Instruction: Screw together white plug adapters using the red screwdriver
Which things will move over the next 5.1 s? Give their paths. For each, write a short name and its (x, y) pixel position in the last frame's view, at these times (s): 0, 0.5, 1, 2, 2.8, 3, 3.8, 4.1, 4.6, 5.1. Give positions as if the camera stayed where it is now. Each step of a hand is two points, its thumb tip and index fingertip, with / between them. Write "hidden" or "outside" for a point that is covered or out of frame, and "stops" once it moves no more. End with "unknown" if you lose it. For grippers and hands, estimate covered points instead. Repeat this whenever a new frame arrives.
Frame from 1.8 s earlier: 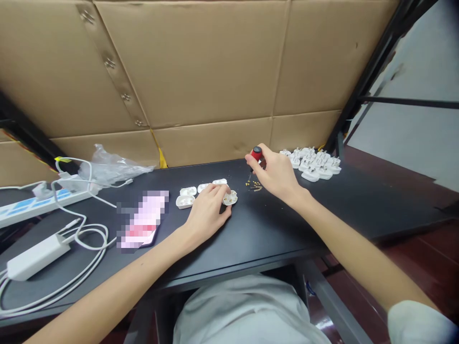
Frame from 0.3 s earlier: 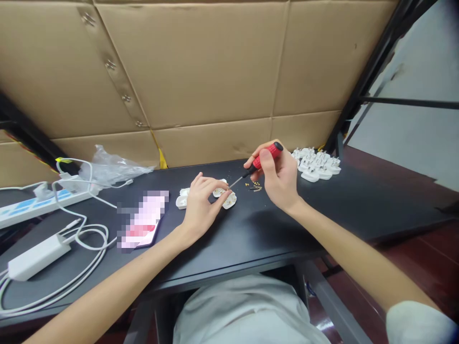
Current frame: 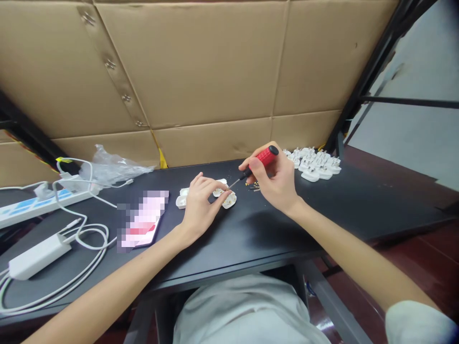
left hand: (229, 191)/(227, 194) (230, 208)/(226, 196) (229, 204)/(227, 199) (237, 202)/(230, 192) (236, 200)/(230, 190) (234, 199)/(228, 189) (233, 199)/(227, 187) (233, 199)/(228, 188) (236, 199)/(235, 189) (236, 199)/(234, 191)
right hand: (247, 162)/(252, 164) (256, 156)/(256, 161) (253, 158)/(254, 163) (252, 158)/(253, 163) (251, 162)/(258, 140) (268, 157)/(255, 136) (261, 154)/(261, 133) (267, 153)/(265, 141) (264, 155)/(275, 143) (258, 159)/(274, 143)

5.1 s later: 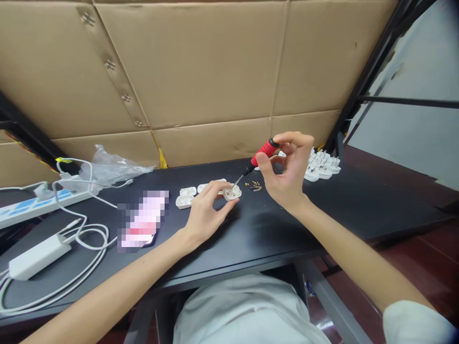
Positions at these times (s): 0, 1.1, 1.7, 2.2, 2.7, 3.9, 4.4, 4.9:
left hand: (236, 199)/(234, 190) (239, 202)/(236, 197) (241, 204)/(237, 198) (241, 206)/(237, 200) (242, 206)/(237, 201) (242, 207)/(237, 201) (241, 206)/(238, 201) (241, 204)/(234, 191)
right hand: (258, 158)/(273, 142) (267, 158)/(274, 138) (273, 156)/(274, 135) (270, 157)/(277, 136) (259, 159)/(275, 140) (263, 155)/(275, 136) stops

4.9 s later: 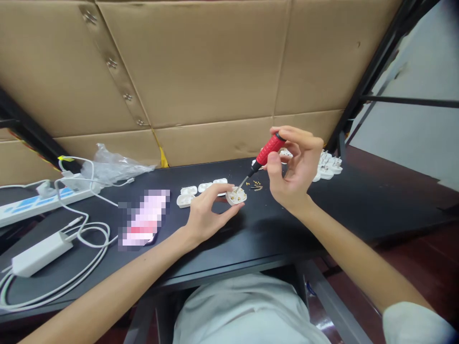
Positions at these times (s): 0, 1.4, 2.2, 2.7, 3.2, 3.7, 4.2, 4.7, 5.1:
red screwdriver: (261, 159) (259, 161) (256, 156) (256, 157) (258, 161) (260, 163) (260, 163) (252, 163) (251, 154)
white plug adapter: (236, 196) (227, 187) (225, 184) (226, 184) (226, 184) (226, 183) (226, 186) (222, 183) (220, 181)
left hand: (242, 204)/(235, 190) (233, 193)/(223, 181) (231, 191)/(222, 179) (233, 192)/(220, 179) (233, 192)/(221, 178) (232, 191)/(220, 178) (233, 194)/(223, 180) (226, 189)/(222, 176) (224, 186)/(220, 175)
right hand: (269, 155)/(279, 137) (267, 160)/(282, 150) (272, 154)/(274, 139) (263, 159)/(272, 141) (256, 159)/(270, 145) (260, 160)/(258, 143) (263, 155)/(255, 146) (251, 171)/(244, 152) (247, 160)/(250, 141)

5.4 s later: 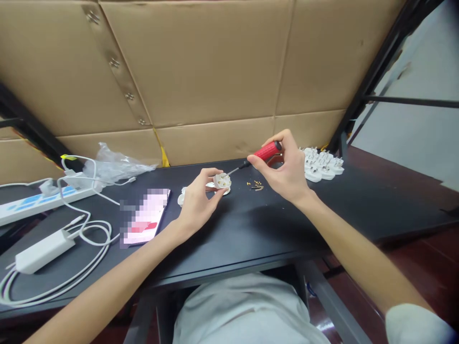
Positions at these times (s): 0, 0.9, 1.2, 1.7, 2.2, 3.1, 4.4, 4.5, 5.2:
red screwdriver: (258, 157) (262, 158) (274, 159) (262, 170) (262, 180) (260, 180) (253, 174) stops
white plug adapter: (222, 181) (221, 186) (209, 187) (205, 189) (205, 192) (205, 191) (206, 191) (206, 191) hidden
white plug adapter: (181, 200) (181, 200) hidden hidden hidden hidden (187, 202) (198, 201) (232, 189)
left hand: (226, 187)/(222, 176) (224, 194)/(221, 182) (213, 194)/(212, 180) (204, 196)/(208, 182) (202, 199)/(208, 188) (201, 203)/(208, 187) (180, 209)/(178, 201) (193, 210)/(196, 196) (229, 197)/(232, 186)
right hand: (245, 157)/(264, 151) (251, 152)/(266, 153) (261, 145)/(272, 160) (257, 171)/(261, 178) (261, 183)/(262, 185) (261, 185)/(262, 183) (245, 183)/(251, 181) (241, 183)/(249, 181) (233, 183)/(239, 181)

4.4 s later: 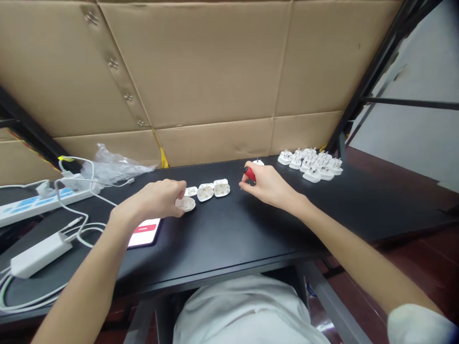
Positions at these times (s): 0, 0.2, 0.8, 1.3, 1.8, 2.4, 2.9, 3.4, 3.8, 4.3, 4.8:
red screwdriver: (252, 175) (251, 175) (252, 176) (253, 173) (252, 175) (253, 177) (257, 170) (258, 180) (257, 181) (251, 189) (249, 186)
white plug adapter: (185, 204) (196, 203) (230, 191) (227, 186) (229, 188) (234, 191) (232, 190) (232, 193) (232, 193) (231, 193) (225, 189)
left hand: (178, 211)/(176, 203) (191, 212)/(195, 198) (228, 198)/(231, 187) (229, 194)/(229, 182) (230, 196)/(233, 181) (235, 199)/(237, 183) (234, 199)/(233, 184) (234, 201)/(234, 187) (234, 201)/(234, 188) (234, 201)/(233, 188) (229, 197)/(226, 185)
right hand: (244, 185)/(251, 182) (241, 184)/(248, 182) (232, 184)/(238, 183) (231, 181)/(241, 181) (233, 181)/(238, 181) (239, 184)/(237, 185) (248, 172)/(246, 174) (261, 186)/(260, 186) (259, 190)/(257, 186) (252, 196)/(254, 195) (246, 193)/(252, 193)

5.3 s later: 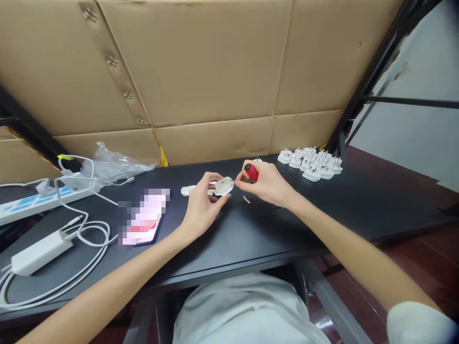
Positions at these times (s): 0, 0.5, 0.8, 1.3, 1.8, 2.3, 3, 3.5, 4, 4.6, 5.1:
red screwdriver: (253, 174) (249, 177) (249, 176) (249, 175) (247, 177) (247, 177) (247, 178) (246, 177) (251, 189) (247, 192) (248, 192)
right hand: (238, 184)/(247, 184) (229, 187)/(247, 185) (230, 185)/(249, 184) (229, 183)/(241, 184) (225, 184)/(245, 185) (228, 182)/(244, 184) (231, 183)/(241, 186) (232, 185)/(245, 183) (242, 194)/(248, 194) (244, 196)/(245, 199) (242, 197)/(238, 201)

